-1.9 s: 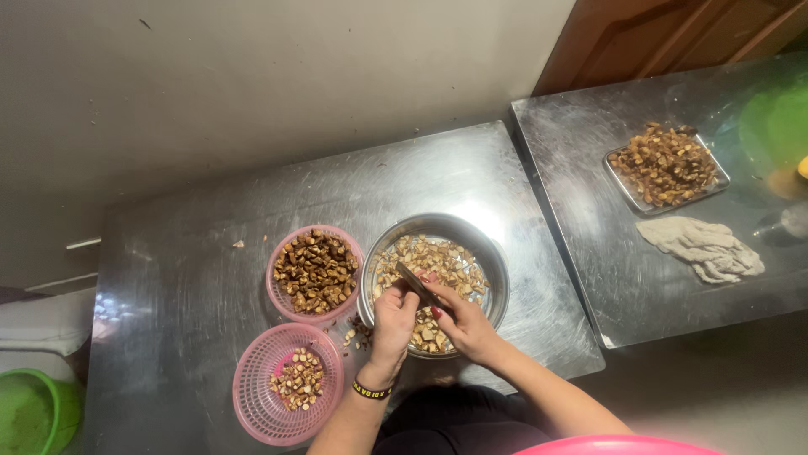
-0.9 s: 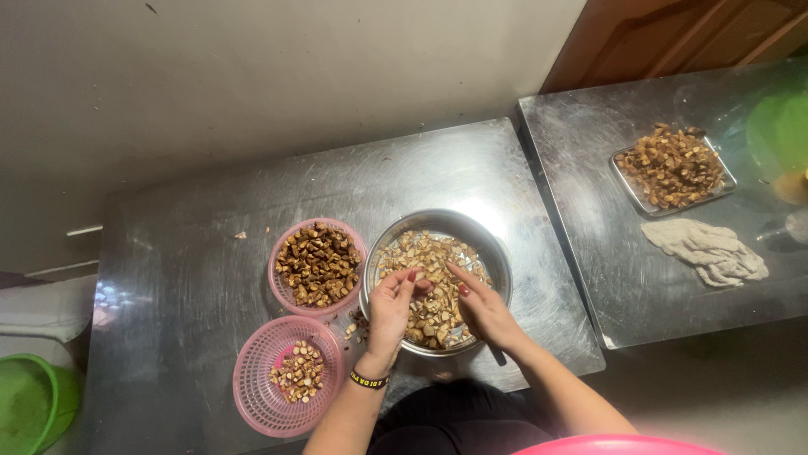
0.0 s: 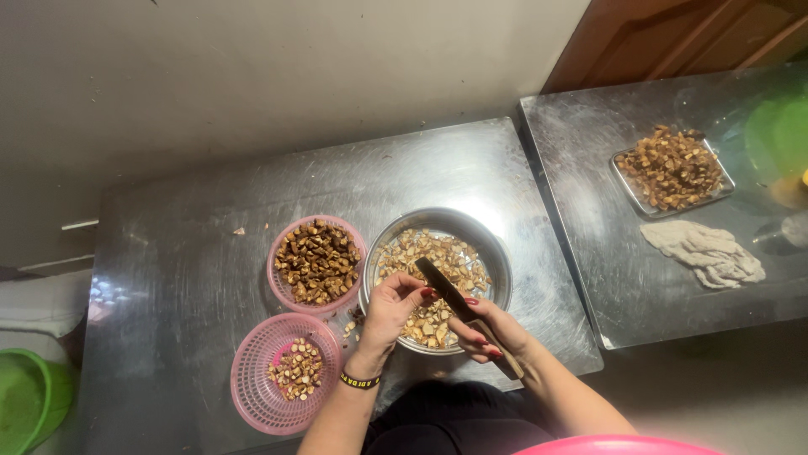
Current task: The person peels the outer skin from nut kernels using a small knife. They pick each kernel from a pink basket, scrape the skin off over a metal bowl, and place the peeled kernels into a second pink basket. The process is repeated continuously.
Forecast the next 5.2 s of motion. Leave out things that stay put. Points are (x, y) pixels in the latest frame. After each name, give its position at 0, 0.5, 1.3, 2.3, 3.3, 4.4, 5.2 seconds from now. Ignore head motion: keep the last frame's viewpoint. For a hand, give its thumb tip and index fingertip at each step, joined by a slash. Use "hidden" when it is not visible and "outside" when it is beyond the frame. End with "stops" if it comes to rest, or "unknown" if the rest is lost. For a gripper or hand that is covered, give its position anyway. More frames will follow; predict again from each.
small dark knife: (467, 316) (464, 320) (466, 307) (459, 311) (420, 306) (444, 314) (456, 308)
small brown nut kernel: hidden hidden hidden (318, 265) (395, 293) (402, 286) (401, 282)
left hand: (425, 291)/(424, 286) (431, 300)/(430, 296) (418, 295)/(418, 293) (322, 261)/(322, 255) (402, 293)/(406, 280) stops
right hand: (466, 300)/(436, 292) (464, 303)/(444, 303) (468, 294)/(451, 275) (458, 303)/(445, 280) (421, 321)/(411, 279) (433, 294)/(419, 271) (448, 287)/(432, 267)

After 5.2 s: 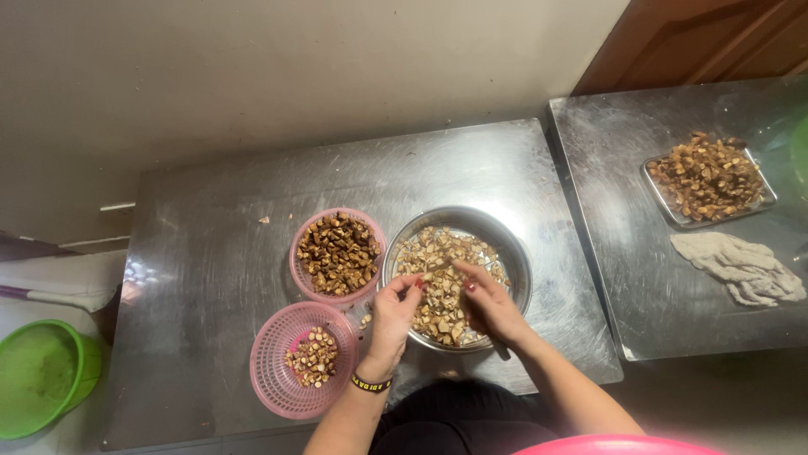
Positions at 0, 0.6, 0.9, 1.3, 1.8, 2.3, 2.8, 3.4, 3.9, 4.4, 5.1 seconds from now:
small dark knife: (475, 307) (459, 315) (478, 301) (484, 313) (487, 318) (484, 321) (437, 300) (444, 298) (453, 299) (470, 313) (448, 296)
small brown nut kernel: hidden hidden hidden hidden hidden (350, 256) (411, 279) (424, 289) (421, 283) (431, 278) (424, 285)
left hand: (420, 287)/(424, 277) (427, 286)/(431, 287) (422, 288)/(425, 276) (432, 292)/(433, 278) (365, 274)/(362, 268) (356, 254)/(358, 244) (418, 281)/(423, 270) (432, 291)/(437, 280) (425, 281)/(432, 275) (428, 287)/(434, 276) (434, 287)/(441, 278)
right hand: (468, 285)/(453, 264) (450, 302)/(436, 275) (475, 290)/(464, 262) (478, 300)/(469, 269) (479, 300)/(467, 274) (473, 302)/(461, 276) (439, 312)/(431, 275) (447, 313)/(444, 278) (455, 315)/(444, 275) (463, 299)/(446, 273) (452, 310)/(447, 278)

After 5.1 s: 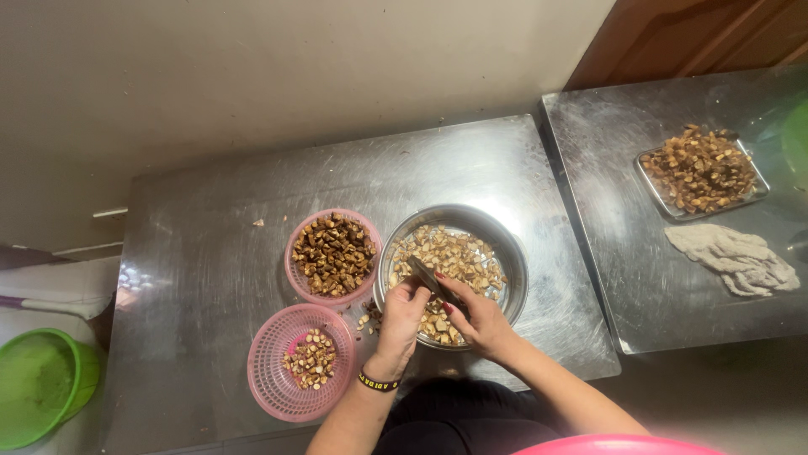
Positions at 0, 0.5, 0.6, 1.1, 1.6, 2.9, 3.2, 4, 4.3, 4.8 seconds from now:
small dark knife: (444, 294) (462, 310) (478, 310) (447, 300) (448, 300) (445, 301) (467, 318) (462, 315) (465, 304) (475, 304)
right hand: (449, 308)/(442, 277) (458, 303)/(443, 280) (471, 291)/(456, 270) (452, 314)/(441, 277) (451, 315)/(443, 275) (446, 313)/(439, 280) (460, 298)/(445, 279) (452, 302)/(439, 276) (460, 305)/(453, 269) (471, 293)/(463, 266)

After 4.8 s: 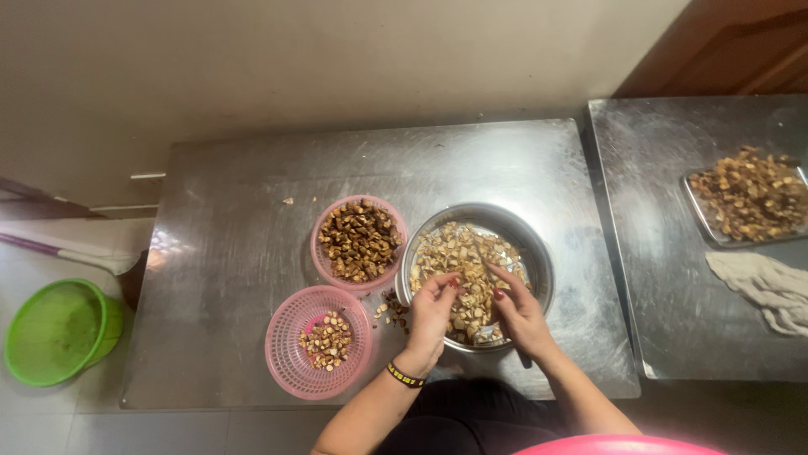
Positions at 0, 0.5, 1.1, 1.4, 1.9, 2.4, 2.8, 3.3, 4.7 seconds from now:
small dark knife: (499, 307) (503, 315) (503, 317) (496, 328) (463, 300) (465, 301) (486, 305) (470, 300) (491, 304)
small brown nut kernel: hidden hidden hidden (373, 254) (433, 276) (440, 283) (447, 272) (447, 282) (460, 273)
left hand: (454, 287)/(459, 279) (435, 279)/(438, 271) (345, 270)/(342, 265) (376, 255)/(381, 248) (439, 280)/(449, 266) (448, 287)/(451, 270) (447, 279)/(449, 265) (455, 285)/(458, 269) (456, 285)/(459, 270)
right hand: (496, 295)/(490, 267) (496, 302)/(492, 275) (498, 305)/(491, 277) (486, 312)/(477, 281) (460, 315)/(461, 272) (464, 315)/(462, 278) (477, 304)/(486, 279) (470, 313)/(469, 273) (491, 294)/(478, 270)

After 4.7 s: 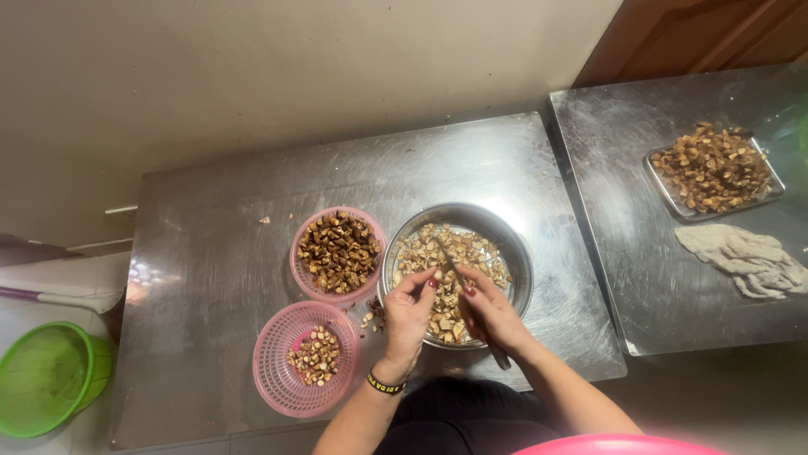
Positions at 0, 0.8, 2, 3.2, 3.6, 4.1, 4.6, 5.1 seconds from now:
small dark knife: (470, 301) (465, 318) (469, 313) (448, 299) (476, 298) (486, 299) (489, 300) (477, 310)
small brown nut kernel: hidden hidden hidden hidden hidden hidden (366, 244) (391, 277)
left hand: (434, 286)/(435, 271) (436, 284)/(437, 272) (429, 280)/(433, 268) (430, 281)/(439, 272) (430, 280)/(433, 270) (412, 268)/(415, 259) (373, 243)/(372, 232) (389, 280)/(394, 264)
right hand: (468, 291)/(454, 269) (457, 302)/(445, 278) (463, 296)/(460, 261) (449, 310)/(443, 275) (475, 288)/(460, 271) (481, 280)/(471, 288) (487, 293)/(474, 267) (486, 291)/(458, 292)

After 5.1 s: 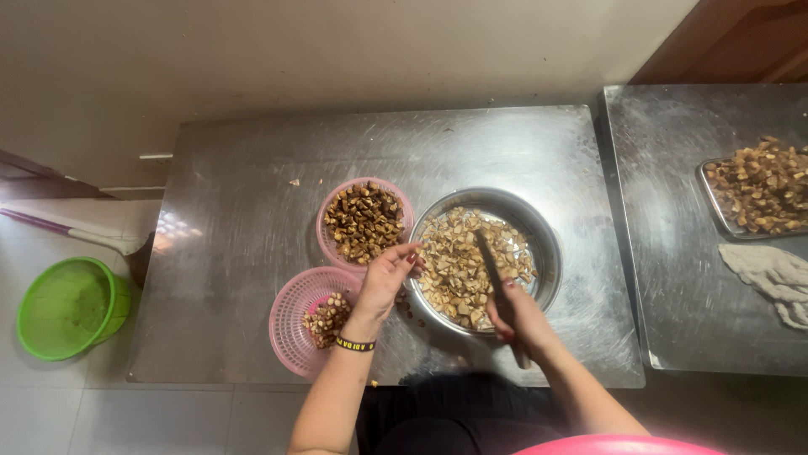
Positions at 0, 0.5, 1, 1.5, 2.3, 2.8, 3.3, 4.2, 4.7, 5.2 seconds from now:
small dark knife: (501, 298) (435, 309) (435, 330) (408, 330) (429, 333) (490, 307) (479, 288) (482, 279) (493, 281) (478, 277)
small brown nut kernel: (418, 253) (412, 303) (407, 323) (390, 327) (397, 294) (469, 274) (459, 269) (458, 253) (469, 254) (454, 258)
left hand: (416, 255)/(423, 240) (421, 307)/(429, 297) (418, 322)/(425, 313) (396, 331)/(401, 330) (402, 295)/(404, 283) (470, 282)/(473, 268) (466, 269)/(471, 261) (461, 253)/(465, 245) (465, 261)/(470, 250) (457, 258)/(462, 250)
right hand: (513, 280)/(484, 278) (447, 328)/(435, 293) (442, 342)/(426, 305) (416, 339)/(405, 323) (427, 317)/(415, 289) (486, 298)/(480, 270) (482, 302)/(481, 264) (485, 288)/(484, 249) (497, 271)/(479, 254) (478, 289)/(477, 252)

